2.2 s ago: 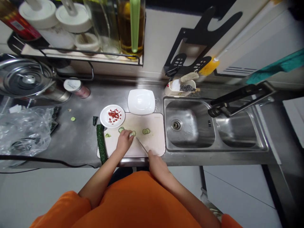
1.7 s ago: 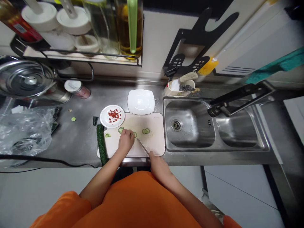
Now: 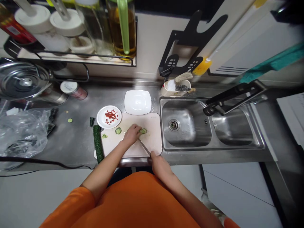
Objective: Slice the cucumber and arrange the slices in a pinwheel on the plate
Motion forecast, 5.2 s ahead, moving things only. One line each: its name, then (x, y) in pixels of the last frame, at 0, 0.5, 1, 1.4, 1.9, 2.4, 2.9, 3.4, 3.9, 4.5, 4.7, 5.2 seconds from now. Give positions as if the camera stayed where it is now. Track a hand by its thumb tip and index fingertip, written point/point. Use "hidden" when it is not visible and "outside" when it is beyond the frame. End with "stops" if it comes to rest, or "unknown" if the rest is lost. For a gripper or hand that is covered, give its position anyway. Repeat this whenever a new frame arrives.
cleaver with black handle: (146, 149) (146, 148) (144, 143) (139, 143) (138, 142) (140, 146) (143, 148) (143, 149) (144, 150) (145, 145) (145, 145) (143, 143)
thin cucumber slice: (142, 131) (136, 133) (131, 133) (131, 133) (131, 133) (131, 133) (119, 130) stops
thin cucumber slice: (144, 131) (144, 131) (144, 131) (144, 131) (144, 131) (144, 131) (144, 131) (144, 131) (144, 131) (131, 133) (132, 131) (132, 131)
left hand: (140, 132)/(142, 129) (134, 132)/(135, 133) (130, 134)/(131, 130) (130, 135)/(131, 132) (130, 134)/(131, 131) (130, 135)/(130, 132) (118, 131)/(117, 131) (137, 132)/(140, 127) (143, 131)/(144, 130) (128, 133)/(133, 131) (130, 131)/(136, 128) (131, 133)/(131, 128)
right hand: (158, 163)/(152, 157) (155, 160)/(152, 156) (154, 156)/(149, 151) (147, 154)/(143, 150) (146, 153)/(142, 149) (150, 159)/(145, 152) (154, 161)/(149, 156) (154, 161)/(149, 157) (155, 161)/(149, 157) (152, 158)/(150, 154) (155, 157)/(150, 152) (152, 155)/(148, 150)

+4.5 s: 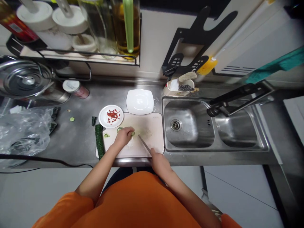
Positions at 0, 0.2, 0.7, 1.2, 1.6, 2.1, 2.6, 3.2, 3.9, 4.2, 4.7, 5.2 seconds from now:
cleaver with black handle: (146, 146) (146, 145) (144, 144) (138, 143) (136, 142) (136, 142) (141, 148) (141, 150) (157, 138) (155, 135) (159, 136) (159, 136)
thin cucumber slice: (133, 133) (134, 131) (134, 130) (134, 131) (134, 131) (134, 131) (134, 132) (121, 130) hidden hidden hidden hidden
left hand: (130, 133)/(135, 131) (132, 131)/(137, 128) (133, 132)/(132, 128) (132, 134)/(133, 129) (132, 133)/(133, 129) (132, 134)/(133, 130) (132, 133)/(133, 132) (121, 132)/(121, 128) (120, 134)/(123, 130) (121, 134)/(124, 130) (130, 110)/(127, 104) (131, 110)/(130, 106)
right hand: (154, 159)/(152, 155) (157, 158)/(152, 153) (154, 155)/(150, 150) (149, 152)/(145, 148) (149, 151)/(145, 148) (148, 152)/(144, 147) (154, 159)/(149, 152) (153, 156)/(149, 149) (159, 151)/(159, 140) (159, 149)/(158, 140) (154, 109)/(154, 109) (155, 109)/(154, 107)

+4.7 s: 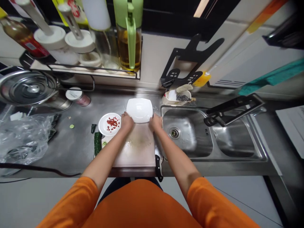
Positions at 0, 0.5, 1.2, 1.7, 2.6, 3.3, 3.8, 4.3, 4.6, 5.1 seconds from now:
white square plate: (140, 110) (141, 110) (137, 134) (137, 137) stops
thin cucumber slice: hidden hidden (115, 140) (115, 140) (115, 140) (116, 140) (136, 139) (137, 139) (137, 136) (138, 128)
left hand: (130, 118)/(126, 112) (130, 118)/(129, 114) (126, 143)/(123, 134) (126, 146)/(123, 137) (115, 141)/(113, 139) (116, 141)/(114, 141) (136, 138)/(135, 137) (138, 134)/(136, 137) (138, 134)/(136, 133) (136, 126)/(137, 125)
right hand: (153, 118)/(153, 117) (153, 118)/(152, 116) (150, 143)/(150, 141) (150, 146)/(151, 142) (149, 148)/(151, 141) (145, 147)/(144, 144) (139, 138)/(137, 139) (140, 138)/(139, 140) (140, 137)/(139, 139) (142, 129)/(140, 131)

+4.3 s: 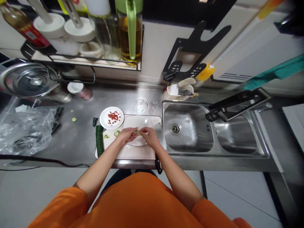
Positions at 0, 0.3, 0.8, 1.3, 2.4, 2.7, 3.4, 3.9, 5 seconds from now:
thin cucumber slice: (117, 133) (117, 133) (117, 133) (117, 133) (117, 133) (117, 133) (117, 133) (117, 133) (135, 133)
thin cucumber slice: (138, 132) (138, 130) (139, 122) (139, 120) stops
left hand: (138, 127)/(137, 131) (139, 128)/(137, 127) (137, 120)/(138, 119) (136, 117)/(138, 117) (136, 116)/(138, 117) (136, 117)/(137, 117) (116, 128)/(116, 126) (116, 135)/(115, 132) (133, 130)/(135, 134)
right hand: (141, 131)/(140, 133) (141, 131)/(140, 132) (143, 124)/(141, 125) (142, 121)/(141, 122) (141, 127)/(138, 123) (140, 127)/(138, 123) (142, 130)/(141, 127) (142, 136)/(141, 133) (137, 132)/(138, 134)

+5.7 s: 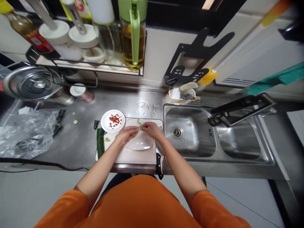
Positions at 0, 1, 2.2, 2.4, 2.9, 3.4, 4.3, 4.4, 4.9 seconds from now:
left hand: (137, 129)/(137, 127) (135, 124)/(136, 122) (137, 125)/(140, 125) (137, 124)/(140, 124) (136, 122)/(139, 120) (136, 122)/(139, 120) (116, 137)/(115, 134) (118, 137)/(117, 134) (119, 138)/(117, 139)
right hand: (141, 127)/(141, 129) (143, 121)/(141, 123) (142, 120)/(143, 122) (142, 121)/(142, 122) (144, 123)/(143, 124) (142, 127)/(140, 126) (145, 140)/(143, 140) (145, 141)/(143, 141) (144, 143)/(141, 142)

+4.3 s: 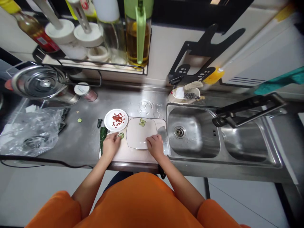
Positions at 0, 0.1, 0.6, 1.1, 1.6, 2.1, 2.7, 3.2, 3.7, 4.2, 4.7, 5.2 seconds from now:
thin cucumber slice: (122, 135) (121, 135) (122, 136) (141, 142) (149, 137) (152, 133) stops
left hand: (119, 136)/(118, 133) (121, 136)/(119, 133) (122, 137)/(120, 138) (143, 142)/(141, 141) (146, 138)/(146, 137) (150, 135)/(149, 136) (150, 141)/(151, 136) (150, 141)/(151, 136) (150, 141)/(151, 135) (119, 138)/(118, 134) (120, 137)/(119, 135) (121, 138)/(120, 138)
right hand: (148, 140)/(146, 140) (148, 141)/(146, 141) (146, 142)/(144, 142) (143, 141)/(142, 142) (151, 137)/(151, 136) (154, 131)/(153, 132) (155, 140)/(154, 134) (155, 140)/(154, 132) (155, 139)/(154, 131) (153, 144)/(152, 138) (150, 146)/(149, 142) (148, 145)/(146, 143)

